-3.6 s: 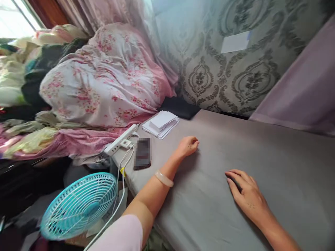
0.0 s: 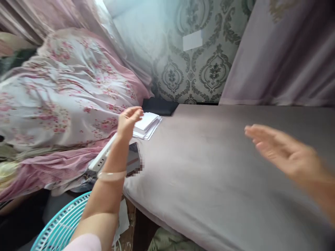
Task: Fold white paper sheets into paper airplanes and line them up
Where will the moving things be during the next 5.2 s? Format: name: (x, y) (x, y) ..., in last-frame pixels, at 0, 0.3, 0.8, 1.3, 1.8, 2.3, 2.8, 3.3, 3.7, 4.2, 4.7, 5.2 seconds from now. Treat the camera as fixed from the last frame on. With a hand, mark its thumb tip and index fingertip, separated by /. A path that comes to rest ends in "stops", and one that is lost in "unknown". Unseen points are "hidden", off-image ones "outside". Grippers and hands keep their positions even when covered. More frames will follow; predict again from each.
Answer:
white paper sheet: (146, 121) (146, 121) (146, 121) (147, 120) (148, 122) (209, 140) (223, 147) (224, 148) (222, 147) (220, 152) stops
left hand: (143, 111)/(142, 109) (146, 124)/(146, 122) (146, 131)/(145, 121) (144, 129)/(144, 122) (147, 120)/(144, 117) (216, 156)/(216, 155) (220, 165)/(220, 154) (207, 154)/(218, 153) (209, 153)/(217, 153) (213, 160)/(213, 163) (212, 153)/(208, 161) (212, 151)/(209, 158)
right hand: (263, 152)/(256, 141) (224, 160)/(223, 150) (222, 163)/(221, 152) (223, 161)/(220, 154) (223, 161)/(220, 154) (225, 161)/(224, 150) (231, 164)/(219, 157) (235, 162)/(225, 155) (231, 161)/(224, 153) (233, 167)/(227, 162) (234, 158)/(233, 163) (234, 157)/(236, 164)

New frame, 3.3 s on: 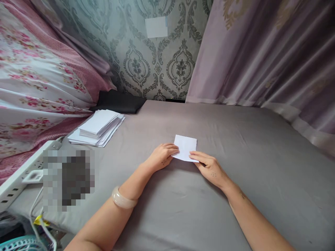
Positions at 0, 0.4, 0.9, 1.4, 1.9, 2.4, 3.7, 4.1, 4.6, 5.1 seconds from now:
left hand: (171, 155)/(181, 153) (173, 154)/(180, 152) (176, 162)/(176, 164) (175, 154)/(171, 163) (175, 152)/(173, 159) (176, 154)/(172, 162) stops
right hand: (195, 161)/(187, 154) (192, 160)/(187, 151) (193, 166)/(188, 161) (194, 157)/(194, 160) (194, 155)/(196, 162) stops

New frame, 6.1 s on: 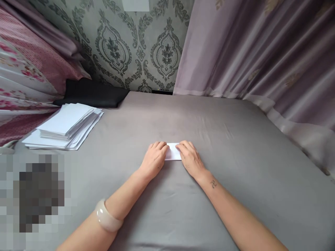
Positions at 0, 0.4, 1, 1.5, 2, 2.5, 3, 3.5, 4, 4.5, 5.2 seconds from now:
white paper sheet: (173, 151) (174, 152) (173, 152) (173, 152) (173, 152) (172, 150) (169, 150) (178, 146) (173, 148) (172, 148) (168, 145)
left hand: (164, 151)/(170, 151) (166, 152)/(170, 152) (161, 159)/(168, 150) (160, 158)/(169, 151) (160, 158)/(168, 152) (157, 150)/(160, 149) (156, 150)/(159, 146) (166, 149)/(167, 147) (165, 149)/(164, 154) (166, 150)/(162, 154) (161, 146)/(158, 147)
right hand: (182, 149)/(175, 147) (181, 162)/(173, 151) (173, 172)/(166, 157) (183, 169)/(175, 157) (194, 167)/(187, 158) (187, 152)/(185, 148) (172, 153)/(171, 149) (184, 147)/(180, 143) (180, 147)/(182, 135) (178, 149)/(178, 141) (179, 151)/(176, 154)

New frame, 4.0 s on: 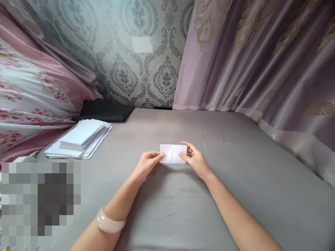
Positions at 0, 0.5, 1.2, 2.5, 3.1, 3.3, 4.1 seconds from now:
white paper sheet: (173, 154) (172, 154) (169, 152) (165, 153) (163, 152) stops
left hand: (166, 155)/(165, 160) (167, 155)/(163, 160) (163, 152)/(160, 154) (161, 168)/(165, 167) (161, 164)/(162, 165) stops
right hand: (179, 153)/(180, 143) (177, 155)/(177, 148) (179, 157)/(176, 159) (176, 167)/(169, 161) (174, 155)/(174, 160) (174, 155)/(176, 159) (174, 155)/(177, 159)

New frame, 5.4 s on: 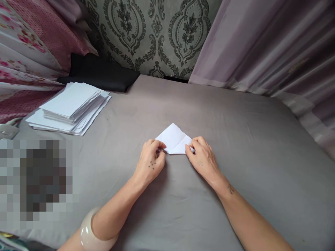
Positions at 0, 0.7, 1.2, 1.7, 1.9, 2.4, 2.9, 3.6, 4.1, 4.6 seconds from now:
white paper sheet: (174, 139) (175, 138) (180, 141) (182, 141) (183, 142) (180, 142) (175, 148) (178, 145) (180, 144) (183, 143)
left hand: (159, 152)/(165, 150) (173, 151)/(183, 147) (173, 150)/(181, 146) (171, 151)/(180, 145) (170, 151)/(180, 145) (172, 151)/(163, 135) (163, 148)/(159, 134) (164, 161)/(171, 147) (175, 162)/(185, 161) (183, 155)/(183, 158)
right hand: (188, 147)/(190, 151) (187, 146)/(190, 150) (191, 149)/(197, 153) (174, 165)/(173, 156) (172, 166)/(174, 155) (185, 159)/(190, 158) (187, 153)/(189, 147) (188, 150)/(183, 147) (191, 153)/(183, 150) (201, 162)/(188, 160)

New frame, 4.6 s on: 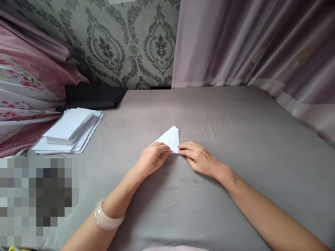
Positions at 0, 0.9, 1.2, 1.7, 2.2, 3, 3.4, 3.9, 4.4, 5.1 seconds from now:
left hand: (170, 151)/(172, 154) (168, 147)/(167, 145) (169, 147)/(167, 145) (167, 146)/(164, 141) (165, 144)/(163, 140) (164, 143)/(169, 142) (164, 143)/(169, 142) (162, 142)/(168, 141) stops
right hand: (187, 154)/(176, 155) (191, 153)/(178, 154) (191, 155)/(175, 152) (188, 156)/(176, 153) (188, 155)/(176, 153) (187, 156)/(174, 154) (185, 154)/(174, 155) (182, 156)/(178, 158) (175, 152)/(177, 155) (176, 151)/(168, 151)

